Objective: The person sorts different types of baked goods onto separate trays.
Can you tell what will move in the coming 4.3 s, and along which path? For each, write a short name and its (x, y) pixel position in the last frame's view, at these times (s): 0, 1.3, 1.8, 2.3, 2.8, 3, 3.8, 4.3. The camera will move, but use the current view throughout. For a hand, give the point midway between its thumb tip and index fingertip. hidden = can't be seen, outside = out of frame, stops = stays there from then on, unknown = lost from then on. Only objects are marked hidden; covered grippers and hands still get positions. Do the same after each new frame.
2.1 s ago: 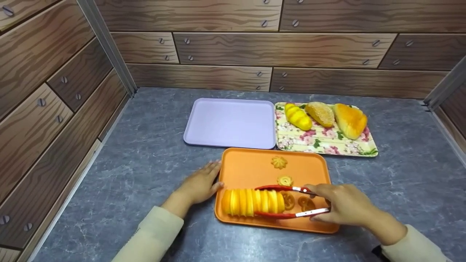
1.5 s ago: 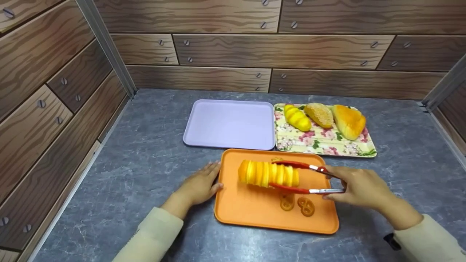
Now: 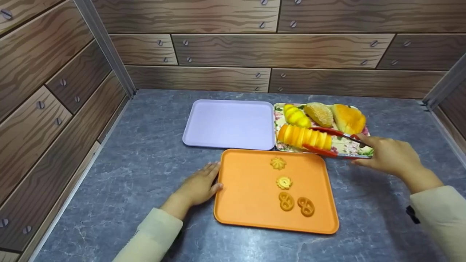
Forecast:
red-tipped metal tongs: (339, 144) (341, 142) (339, 139) (329, 148) (315, 163) (313, 166) (309, 170) (310, 169)
right hand: (356, 152) (359, 150) (358, 150) (346, 159) (331, 171) (329, 174) stops

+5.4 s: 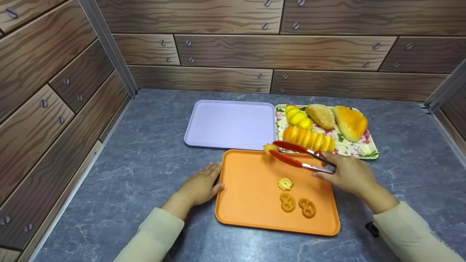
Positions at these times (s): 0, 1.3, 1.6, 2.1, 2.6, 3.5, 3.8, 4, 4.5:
red-tipped metal tongs: (303, 158) (279, 129) (277, 127) (275, 129) (274, 130) (276, 133) (278, 140) (280, 147) (292, 164)
star-shaped cookie: (270, 148) (259, 120) stops
right hand: (321, 166) (295, 143) (292, 142) (289, 145) (288, 147) (294, 143) (295, 150) (299, 157) (311, 171)

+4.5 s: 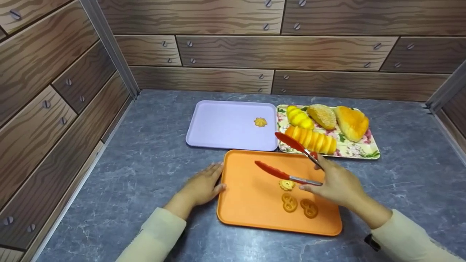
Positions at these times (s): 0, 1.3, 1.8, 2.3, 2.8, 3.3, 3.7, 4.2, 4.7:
red-tipped metal tongs: (293, 164) (314, 188) (317, 190) (317, 189) (314, 180) (298, 160) (290, 145) (286, 137) (282, 137)
round swirl cookie: (287, 185) (287, 185) (288, 183) (288, 181) (285, 172) (271, 152) (267, 138) (267, 130) (265, 130)
right hand: (313, 171) (331, 195) (334, 197) (334, 197) (331, 187) (315, 167) (308, 154) (302, 149) (298, 149)

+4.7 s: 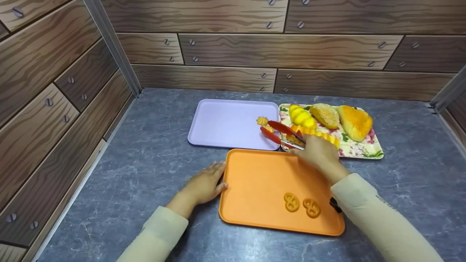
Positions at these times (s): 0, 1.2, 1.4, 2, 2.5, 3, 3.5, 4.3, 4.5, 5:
red-tipped metal tongs: (285, 136) (284, 133) (289, 137) (298, 159) (311, 180) (317, 197) (322, 201) (320, 197) (313, 190) (294, 170)
pretzel-shaped cookie: (291, 202) (291, 202) (291, 202) (291, 202) (291, 202) (291, 202) (291, 202) (287, 197) (280, 190) (266, 165)
right hand: (300, 149) (303, 145) (308, 148) (317, 168) (327, 188) (334, 200) (338, 205) (336, 201) (330, 195) (311, 180)

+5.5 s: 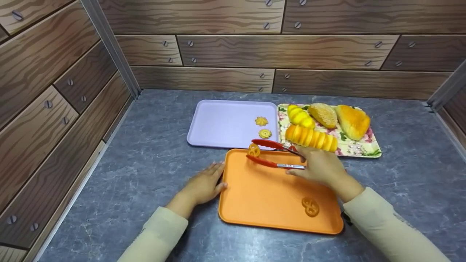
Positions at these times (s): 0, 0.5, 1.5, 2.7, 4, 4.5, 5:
red-tipped metal tongs: (279, 156) (273, 143) (263, 130) (262, 126) (282, 153) (302, 170) (318, 190)
pretzel-shaped cookie: (254, 151) (252, 137) (247, 125) stops
right hand: (295, 163) (289, 152) (278, 140) (278, 135) (300, 162) (320, 176) (335, 195)

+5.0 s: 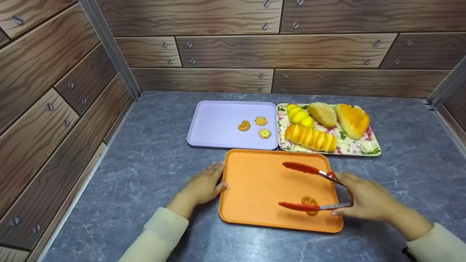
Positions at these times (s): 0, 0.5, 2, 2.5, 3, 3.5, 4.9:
red-tipped metal tongs: (318, 189) (336, 202) (335, 198) (304, 173) (281, 151) (272, 142) (269, 134)
pretzel-shaped cookie: (310, 205) (310, 205) (301, 197) (273, 170) (257, 146) (252, 136) (247, 139)
right hand: (335, 194) (351, 204) (352, 202) (320, 178) (299, 158) (288, 149) (285, 143)

